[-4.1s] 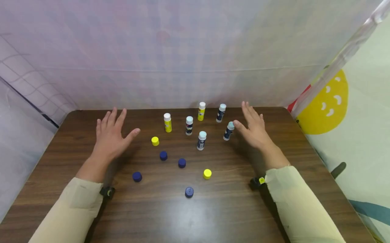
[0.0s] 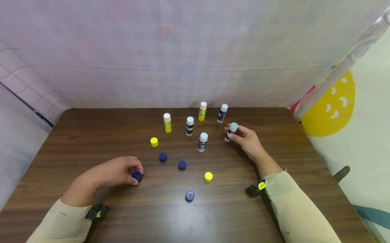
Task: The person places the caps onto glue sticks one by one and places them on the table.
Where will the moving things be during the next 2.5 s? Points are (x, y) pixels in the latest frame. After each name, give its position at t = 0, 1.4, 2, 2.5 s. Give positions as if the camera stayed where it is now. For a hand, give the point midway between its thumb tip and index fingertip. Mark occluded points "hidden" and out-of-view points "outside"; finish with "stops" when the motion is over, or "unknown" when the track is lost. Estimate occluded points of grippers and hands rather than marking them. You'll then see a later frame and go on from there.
dark blue glue stick: (231, 132) (227, 130) (222, 124) (211, 128)
dark blue cap: (137, 176) (152, 155) (165, 143) (173, 140)
left hand: (148, 178) (161, 156) (174, 145) (182, 142)
right hand: (232, 130) (229, 128) (223, 123) (213, 126)

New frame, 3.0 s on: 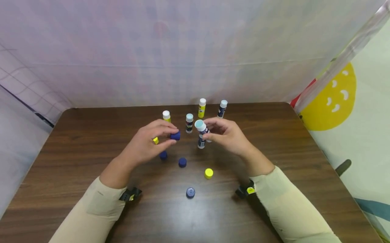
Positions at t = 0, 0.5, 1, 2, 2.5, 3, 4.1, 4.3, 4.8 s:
dark blue glue stick: (204, 131) (199, 137) (196, 141) (198, 142) (198, 143) (199, 143) (200, 140) (200, 140) (203, 139)
dark blue cap: (175, 136) (177, 137) (180, 139) (182, 141) (184, 142) (185, 141) (187, 140) (187, 140) (190, 138)
left hand: (183, 138) (185, 140) (187, 142) (189, 142) (189, 144) (191, 142) stops
right hand: (207, 131) (201, 139) (197, 143) (197, 143) (197, 144) (197, 143) (198, 141) stops

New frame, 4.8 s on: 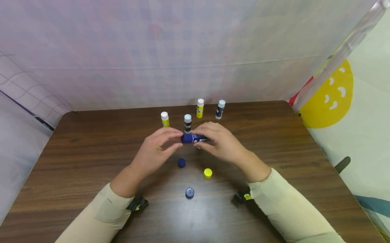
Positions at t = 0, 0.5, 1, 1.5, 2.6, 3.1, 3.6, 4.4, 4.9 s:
dark blue glue stick: (200, 138) (204, 130) (216, 116) (229, 105) (237, 108) stops
dark blue cap: (188, 138) (191, 128) (205, 110) (224, 98) (239, 98) (240, 100) stops
left hand: (188, 141) (186, 139) (188, 143) (193, 152) (201, 171) (201, 179) (200, 188) (199, 192) (199, 191)
right hand: (198, 139) (202, 130) (214, 115) (230, 103) (240, 104) stops

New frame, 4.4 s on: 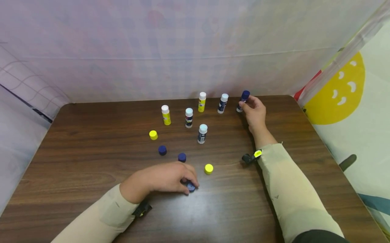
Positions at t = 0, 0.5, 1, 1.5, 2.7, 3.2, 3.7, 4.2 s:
dark blue cap: (191, 187) (191, 186) (190, 185) (191, 186) (193, 183) (195, 182) stops
left hand: (200, 189) (200, 188) (200, 188) (200, 188) (202, 184) (203, 181) stops
right hand: (246, 100) (246, 100) (246, 100) (248, 99) (254, 99) (256, 98) (250, 99) (243, 99)

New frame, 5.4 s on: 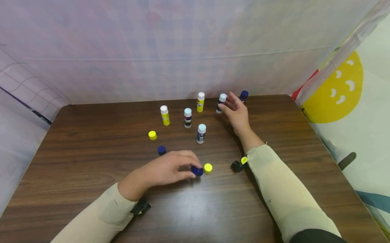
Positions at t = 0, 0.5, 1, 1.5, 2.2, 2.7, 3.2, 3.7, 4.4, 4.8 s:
dark blue glue stick: (221, 103) (220, 103) (221, 104) (221, 104) (225, 104) (225, 105) (224, 104) (219, 106) (214, 111) (210, 121)
dark blue cap: (197, 171) (198, 166) (198, 164) (198, 163) (197, 159) (195, 155) (193, 149) (189, 143) (185, 137) (183, 136)
left hand: (205, 172) (204, 167) (204, 165) (203, 165) (202, 161) (200, 157) (198, 152) (193, 145) (188, 140) (187, 138)
right hand: (230, 99) (226, 99) (224, 101) (225, 102) (228, 102) (228, 103) (228, 102) (223, 104) (218, 109) (215, 120)

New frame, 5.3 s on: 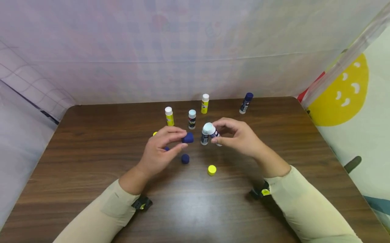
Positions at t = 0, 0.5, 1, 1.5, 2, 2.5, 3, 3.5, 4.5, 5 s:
dark blue glue stick: (213, 134) (208, 140) (207, 143) stops
dark blue cap: (188, 138) (190, 138) (191, 140) (191, 141) (191, 142) (192, 143) stops
left hand: (192, 140) (194, 142) (195, 143) (195, 144) (196, 144) (197, 144) stops
right hand: (216, 135) (211, 143) (209, 146) stops

